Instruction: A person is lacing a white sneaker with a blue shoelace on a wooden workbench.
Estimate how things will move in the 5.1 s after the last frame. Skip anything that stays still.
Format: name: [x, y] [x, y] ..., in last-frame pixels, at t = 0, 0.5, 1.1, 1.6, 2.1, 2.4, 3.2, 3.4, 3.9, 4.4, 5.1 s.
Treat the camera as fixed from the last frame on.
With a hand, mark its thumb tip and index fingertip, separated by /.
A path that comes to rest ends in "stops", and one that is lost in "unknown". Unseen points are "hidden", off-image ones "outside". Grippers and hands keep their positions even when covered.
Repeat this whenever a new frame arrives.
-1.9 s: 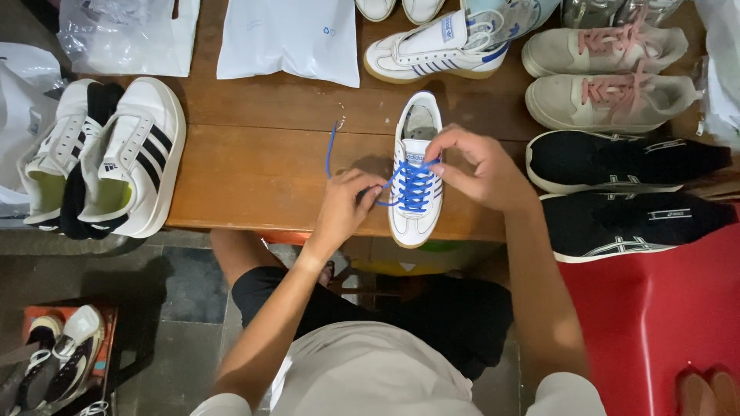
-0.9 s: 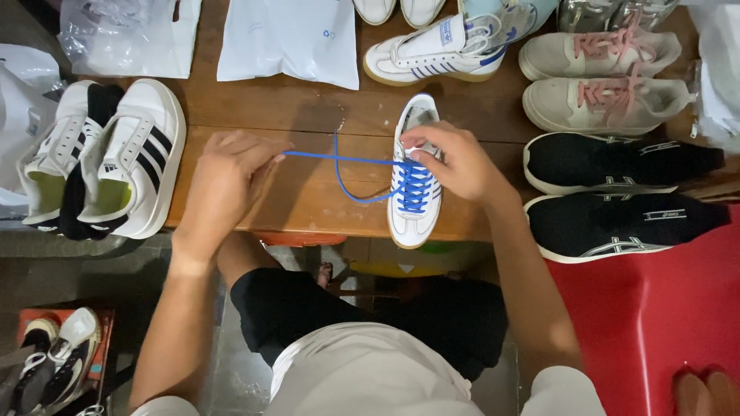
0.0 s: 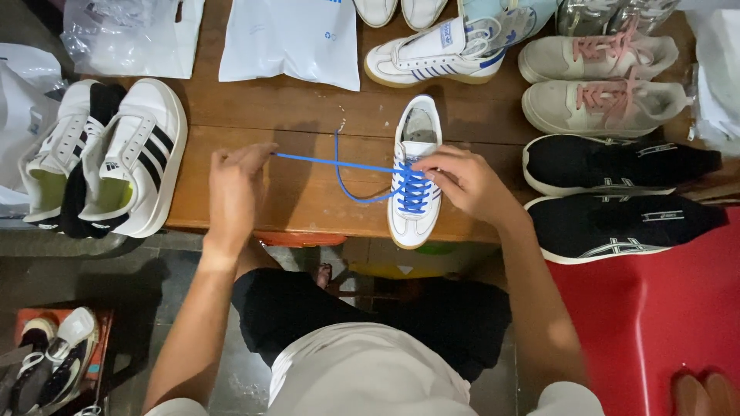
left hand: [263, 161]/[281, 153] [288, 152]/[296, 147] [288, 145]/[295, 140] [313, 143]/[314, 139] [395, 154]/[386, 150] [394, 154]/[386, 151] [401, 155]/[395, 155] [406, 157]/[400, 154] [403, 145]/[409, 140] [399, 142]/[406, 143] [398, 166]/[405, 154]
right hand: [425, 171]/[412, 169] [440, 188]/[428, 179] [444, 189]/[432, 177] [439, 192]/[426, 188] [412, 157]/[410, 149] [410, 156]/[409, 149] [409, 155]/[407, 150] [410, 156]/[408, 153] [424, 146]/[424, 152] [523, 130]/[514, 133] [616, 139]/[609, 129]

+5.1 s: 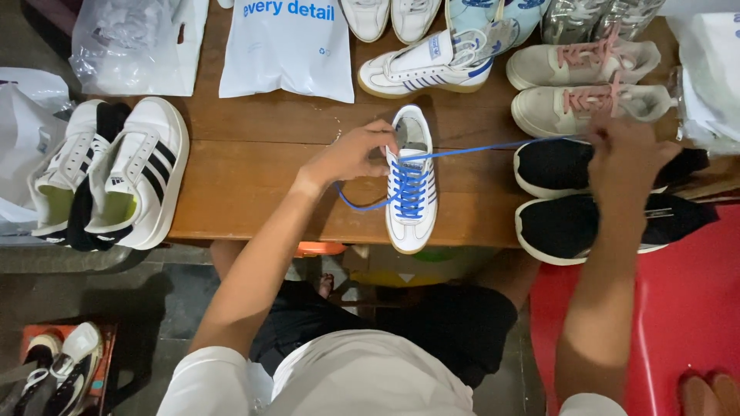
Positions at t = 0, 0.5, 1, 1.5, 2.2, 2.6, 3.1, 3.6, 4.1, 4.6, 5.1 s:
white sneaker with blue stripes: [410, 180] [411, 179] [376, 182] [376, 184] [374, 182] [375, 182] [375, 180] [375, 179] [377, 183] stops
blue shoelace: [408, 187] [410, 188] [374, 191] [374, 194] [374, 192] [374, 195] [373, 190] [376, 192] stops
left hand: [389, 173]/[395, 160] [399, 155]/[409, 144] [375, 150]/[376, 160] [364, 151]/[377, 156] [361, 149]/[372, 155] [379, 159]/[378, 159] [385, 149]/[388, 157] [390, 151]/[397, 157] [388, 157]/[389, 159] stops
right hand: [598, 140]/[591, 131] [440, 189]/[438, 184] [413, 193]/[410, 189] [418, 190]/[412, 180] [393, 194]/[407, 166] [396, 195]/[412, 173] [397, 190]/[410, 167] [415, 173]/[409, 178] [424, 116]/[429, 117] [384, 196]/[393, 196] [389, 196]/[394, 190]

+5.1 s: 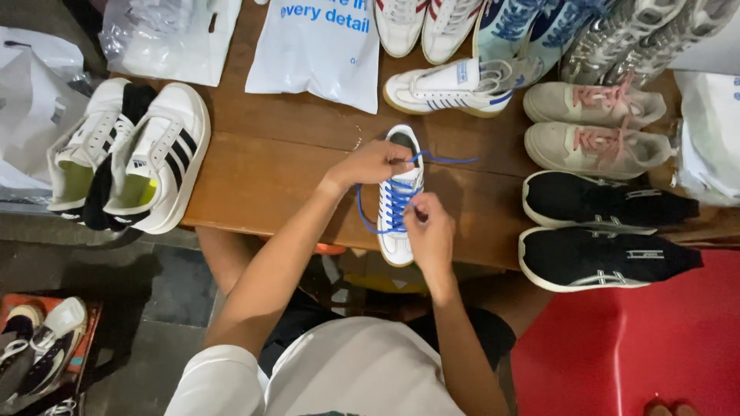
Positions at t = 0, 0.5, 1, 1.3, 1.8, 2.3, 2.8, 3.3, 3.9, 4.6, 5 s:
left hand: [412, 166]/[410, 169] [411, 167]/[406, 172] [401, 169]/[398, 175] [395, 152]/[395, 130] [403, 177]/[410, 173] [405, 183]/[410, 183] [406, 183]/[410, 182] [401, 181]/[404, 182] [362, 141]/[367, 144] [293, 65]/[292, 71] [295, 65]/[291, 70]
right hand: [407, 208]/[412, 204] [540, 206]/[536, 196] [578, 235]/[566, 189] [566, 239]/[560, 222] [522, 195]/[508, 185] [427, 191]/[427, 186] [418, 186]/[417, 184] [411, 192]/[412, 174] [413, 194]/[413, 180] [412, 201]/[415, 190] [416, 196]/[410, 183]

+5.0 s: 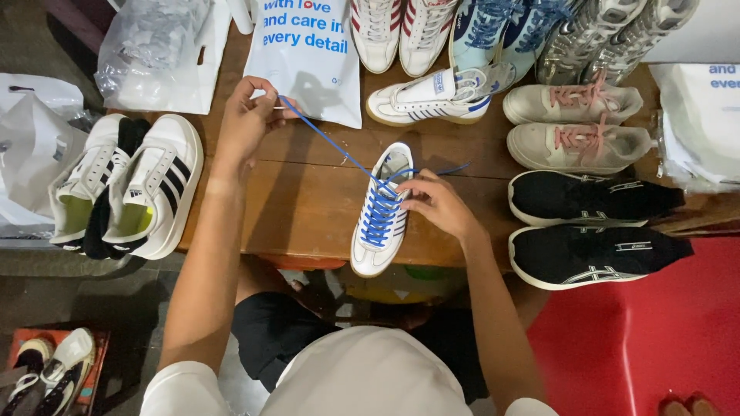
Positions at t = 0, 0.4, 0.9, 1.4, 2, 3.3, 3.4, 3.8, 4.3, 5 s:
left hand: [275, 90]/[271, 96] [269, 93]/[269, 91] [273, 95]/[274, 95] [281, 91]/[282, 88] [382, 191]/[375, 182] [394, 192]/[395, 185] [395, 193]/[395, 188] [390, 188]/[392, 190] [381, 187]/[389, 187] [382, 187]/[397, 188]
right hand: [403, 206]/[396, 193] [403, 201]/[399, 196] [402, 203]/[399, 197] [392, 205]/[392, 196] [397, 190]/[399, 184] [401, 198]/[412, 193] [401, 193]/[412, 192] [402, 192]/[414, 186] [396, 192]/[395, 190] [401, 186]/[396, 167]

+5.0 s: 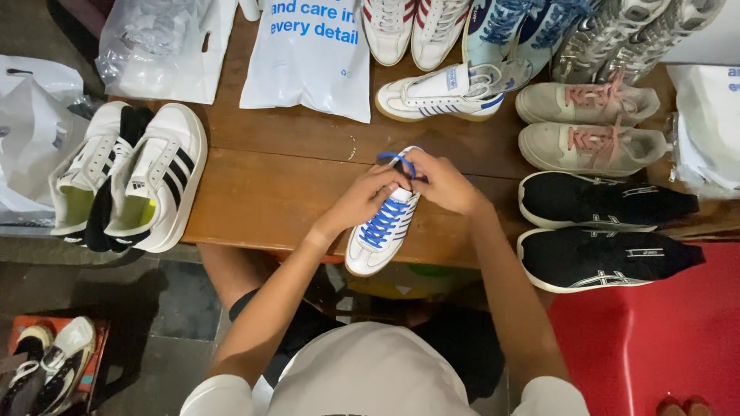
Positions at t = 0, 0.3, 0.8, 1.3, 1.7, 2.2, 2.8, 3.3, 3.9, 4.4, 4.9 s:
left hand: [392, 185]/[408, 187] [394, 188]/[404, 184] [407, 187]/[405, 187] [406, 195]/[411, 199] [409, 201]/[412, 205] [408, 203]/[412, 205] [409, 199]/[414, 203] [402, 187]/[414, 184] [427, 188]/[426, 180] [418, 201]/[420, 192] [419, 187]/[432, 188]
right hand: [411, 184]/[407, 165] [445, 161]/[446, 144] [426, 192]/[432, 168] [443, 195]/[452, 197] [476, 161]/[466, 175] [410, 170]/[412, 172] [445, 172]/[444, 171] [445, 172]/[443, 168] [432, 192]/[437, 185] [424, 225]/[428, 208] [429, 207]/[432, 207]

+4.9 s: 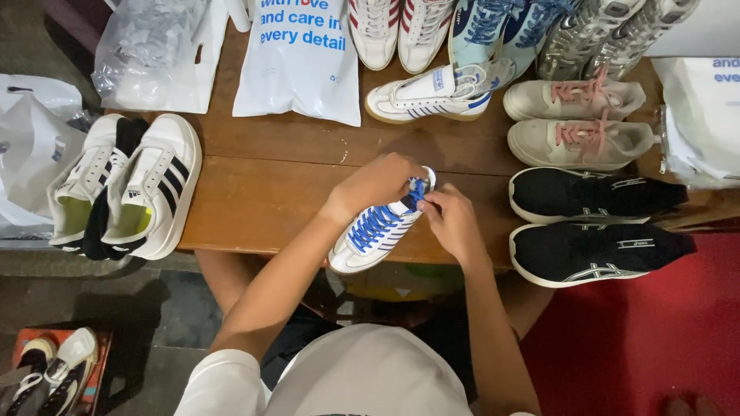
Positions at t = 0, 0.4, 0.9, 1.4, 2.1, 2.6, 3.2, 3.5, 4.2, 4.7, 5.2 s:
left hand: [407, 186]/[421, 186] [411, 198]/[413, 201] [407, 186]/[408, 186] [399, 183]/[399, 186] [401, 204]/[404, 205] [398, 202]/[404, 204] [403, 209]/[404, 206] [400, 205]/[403, 205] [381, 277]/[358, 214] stops
right hand: [419, 205]/[422, 206] [419, 200]/[418, 194] [423, 192]/[421, 182] [409, 202]/[401, 204] [424, 224]/[417, 186] [405, 235]/[395, 204] [385, 226]/[405, 210] [375, 233]/[392, 211] [389, 196]/[395, 205] [394, 191]/[400, 200] [375, 209]/[388, 217]

